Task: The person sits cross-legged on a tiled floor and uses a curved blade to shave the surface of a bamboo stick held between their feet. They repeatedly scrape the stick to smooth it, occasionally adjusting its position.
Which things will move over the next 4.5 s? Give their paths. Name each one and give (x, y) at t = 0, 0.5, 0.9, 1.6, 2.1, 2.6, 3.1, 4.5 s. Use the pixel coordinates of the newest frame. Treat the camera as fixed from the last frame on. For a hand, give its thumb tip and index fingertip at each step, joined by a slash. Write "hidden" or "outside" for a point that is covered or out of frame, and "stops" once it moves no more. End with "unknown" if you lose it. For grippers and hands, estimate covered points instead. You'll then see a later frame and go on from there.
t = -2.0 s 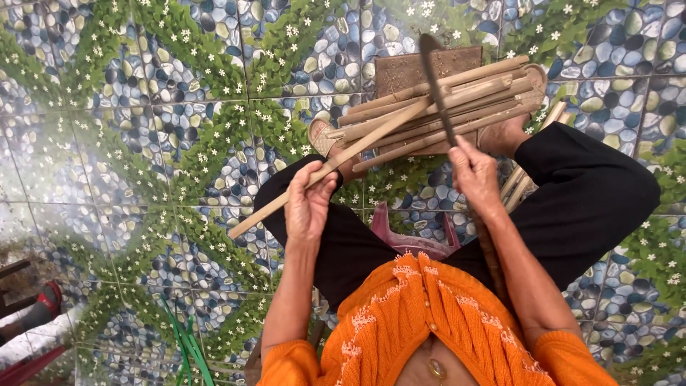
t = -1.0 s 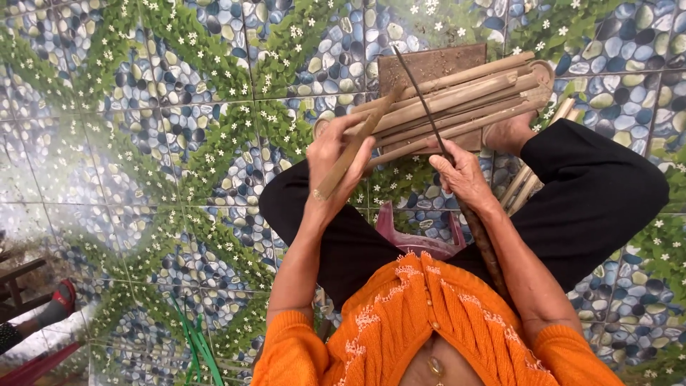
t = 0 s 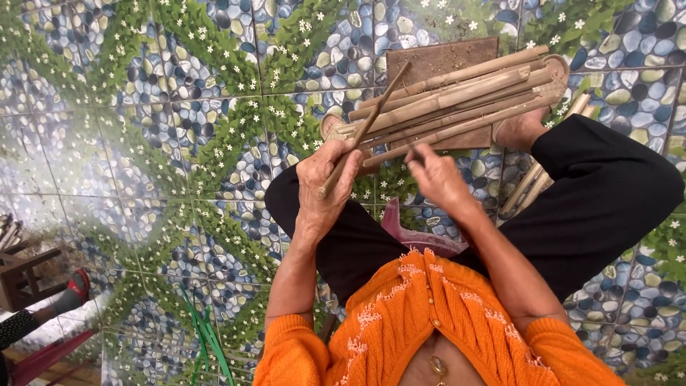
curved blade with long wooden handle: (418, 157) (431, 144) (415, 151) (430, 140) (409, 151) (395, 170) (419, 143) (424, 142)
split bamboo stick: (367, 128) (367, 126) (360, 127) (362, 121) (359, 122) (354, 122) (356, 147) (359, 122)
left hand: (358, 150)/(357, 147) (362, 151)/(359, 146) (353, 147)/(351, 145) (352, 138)/(351, 135) (341, 141)/(343, 142) (346, 149)/(353, 142) (346, 181)/(355, 171) (355, 140)/(358, 130)
right hand: (414, 171)/(411, 165) (426, 153)/(423, 149) (409, 161)/(406, 155) (413, 145)/(414, 145) (402, 166)/(398, 162) (387, 176)/(386, 167) (407, 154)/(406, 144) (414, 149)/(416, 148)

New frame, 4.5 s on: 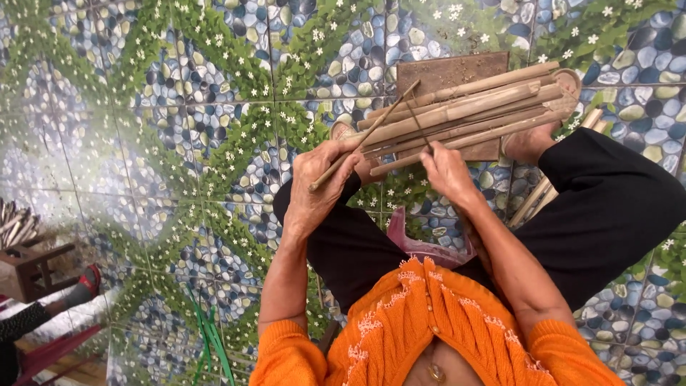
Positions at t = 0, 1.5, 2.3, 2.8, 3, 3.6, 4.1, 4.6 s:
curved blade with long wooden handle: (431, 152) (402, 193) (421, 158) (450, 139) (437, 146) (470, 144) (401, 189) (406, 181)
split bamboo stick: (366, 134) (362, 135) (360, 133) (335, 161) (337, 161) (361, 155) (368, 138) (364, 138)
left hand: (361, 151)/(364, 141) (354, 157)/(346, 155) (347, 152)/(343, 150) (305, 187)/(318, 183) (310, 191)/(323, 188) (349, 184)/(353, 181) (349, 159)/(356, 152) (346, 161)/(349, 157)
right hand: (421, 160)/(423, 158) (393, 201)/(394, 196) (410, 169)/(415, 164) (438, 148)/(442, 147) (425, 160)/(430, 157) (453, 146)/(449, 148) (390, 199)/(394, 192) (397, 191)/(400, 183)

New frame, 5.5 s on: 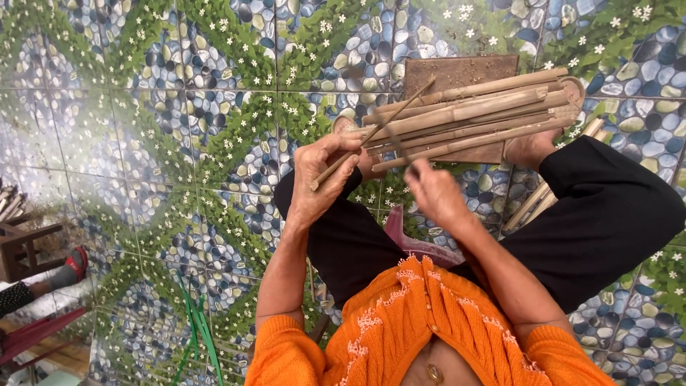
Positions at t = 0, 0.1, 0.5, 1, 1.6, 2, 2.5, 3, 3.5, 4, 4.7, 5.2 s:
curved blade with long wooden handle: (415, 172) (431, 159) (411, 178) (432, 157) (435, 157) (420, 173) (419, 173) (445, 155) (448, 152) (419, 184) (416, 189) (448, 169)
split bamboo stick: (374, 132) (372, 131) (374, 129) (374, 131) (384, 132) (382, 132) (383, 133) (378, 141) (367, 150) (379, 161) (381, 114) (385, 128)
left hand: (359, 154)/(362, 145) (362, 153)/(361, 145) (358, 144)/(364, 140) (358, 150)/(363, 142) (368, 157)/(373, 139) (368, 158)/(365, 150) (379, 157)/(378, 149) (393, 159)/(397, 138) (364, 180)/(375, 172) (378, 197)/(394, 191) (321, 145)/(344, 125) (314, 152)/(338, 154)
right hand: (407, 183)/(410, 177) (419, 170)/(425, 166) (402, 188)/(403, 180) (422, 166)/(426, 164) (427, 166)/(427, 164) (412, 184)/(414, 178) (410, 183)/(409, 178) (435, 162)/(437, 162) (434, 164)/(440, 158) (411, 192)/(414, 186) (411, 197)/(418, 192) (435, 179)/(449, 173)

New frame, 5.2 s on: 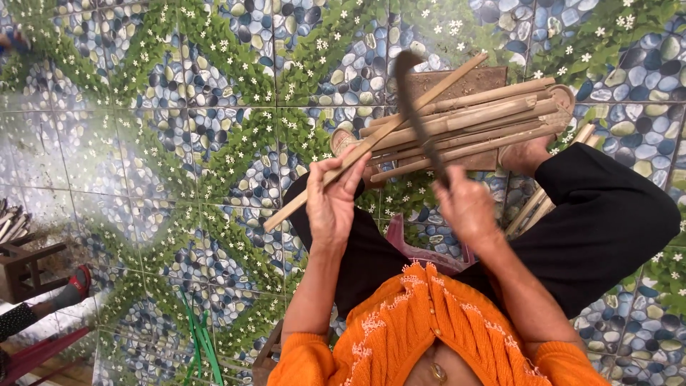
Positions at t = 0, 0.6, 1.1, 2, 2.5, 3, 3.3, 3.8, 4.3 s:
curved blade with long wooden handle: (443, 177) (517, 168) (576, 179) (548, 169) (550, 172) (553, 172) (543, 174) (536, 183) (437, 195)
split bamboo stick: (375, 139) (376, 144) (437, 146) (452, 152) stops
split bamboo stick: (465, 151) (465, 151) (465, 151) (465, 151) (455, 157) (412, 177) (365, 141) (406, 131) (404, 127)
left hand: (312, 165)/(336, 166) (327, 161)/(336, 165) (387, 137)/(396, 146) (410, 175)/(416, 187) (380, 177)/(381, 178) (343, 184)/(347, 176) (325, 155)/(325, 147) (359, 143)/(361, 133) (358, 146)/(354, 137)
right hand: (431, 188)/(444, 181) (498, 168)/(498, 167) (572, 173)/(552, 177) (533, 161)/(524, 164) (535, 164)/(525, 167) (538, 166)/(527, 167) (530, 168)/(516, 167) (522, 171)/(510, 169) (429, 200)/(427, 191)

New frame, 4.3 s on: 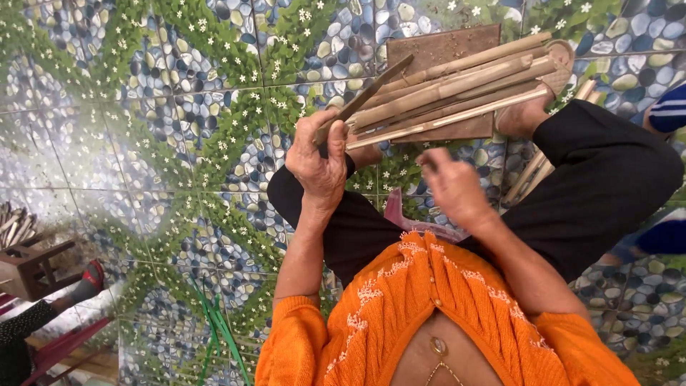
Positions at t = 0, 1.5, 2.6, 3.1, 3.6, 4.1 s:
curved blade with long wooden handle: (431, 165) (415, 142) (405, 164) (406, 169) (408, 167) (420, 143)
split bamboo stick: (364, 96) (358, 92) (377, 81) (387, 79) (386, 75) (392, 77)
left hand: (342, 121)/(336, 112) (325, 133)/(314, 126) (333, 133)/(332, 116) (341, 132)/(345, 114) (341, 131)/(348, 116) (341, 129)/(344, 120)
right hand: (423, 172)/(421, 162) (411, 150)/(412, 145) (400, 172)/(399, 167) (401, 174)/(400, 171) (403, 170)/(401, 168) (416, 147)/(417, 148)

